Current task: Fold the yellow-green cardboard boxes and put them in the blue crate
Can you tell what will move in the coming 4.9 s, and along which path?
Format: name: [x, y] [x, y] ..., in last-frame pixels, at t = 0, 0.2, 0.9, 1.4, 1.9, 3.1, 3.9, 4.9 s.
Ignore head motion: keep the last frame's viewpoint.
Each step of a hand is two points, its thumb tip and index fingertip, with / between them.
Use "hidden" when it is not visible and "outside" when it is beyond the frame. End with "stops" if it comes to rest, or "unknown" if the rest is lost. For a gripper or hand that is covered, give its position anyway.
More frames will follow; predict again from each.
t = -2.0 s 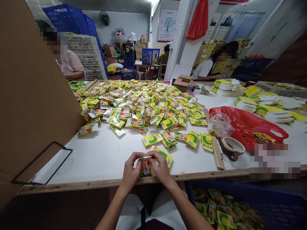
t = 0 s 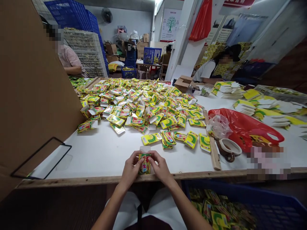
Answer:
yellow-green cardboard box: [145, 164] [143, 164] [144, 165] [208, 180] hidden hidden hidden hidden
yellow-green cardboard box: [152, 138] [152, 138] [152, 138] [155, 137] [152, 159] [149, 163] hidden hidden
yellow-green cardboard box: [168, 137] [168, 137] [168, 137] [168, 137] [168, 137] [168, 137] [168, 137] [149, 163]
left hand: [144, 159]/[144, 154] [141, 156]/[141, 153] [142, 155]/[144, 155] [153, 147]/[153, 137] [148, 156]/[146, 148] [147, 152]/[148, 153] [148, 158]/[149, 156] [147, 156]/[147, 154]
right hand: [150, 157]/[148, 154] [149, 153]/[146, 152] [146, 154]/[144, 155] [205, 169]/[204, 170] [159, 159]/[159, 154] [151, 151]/[149, 154] [178, 147]/[181, 143] [152, 153]/[150, 156]

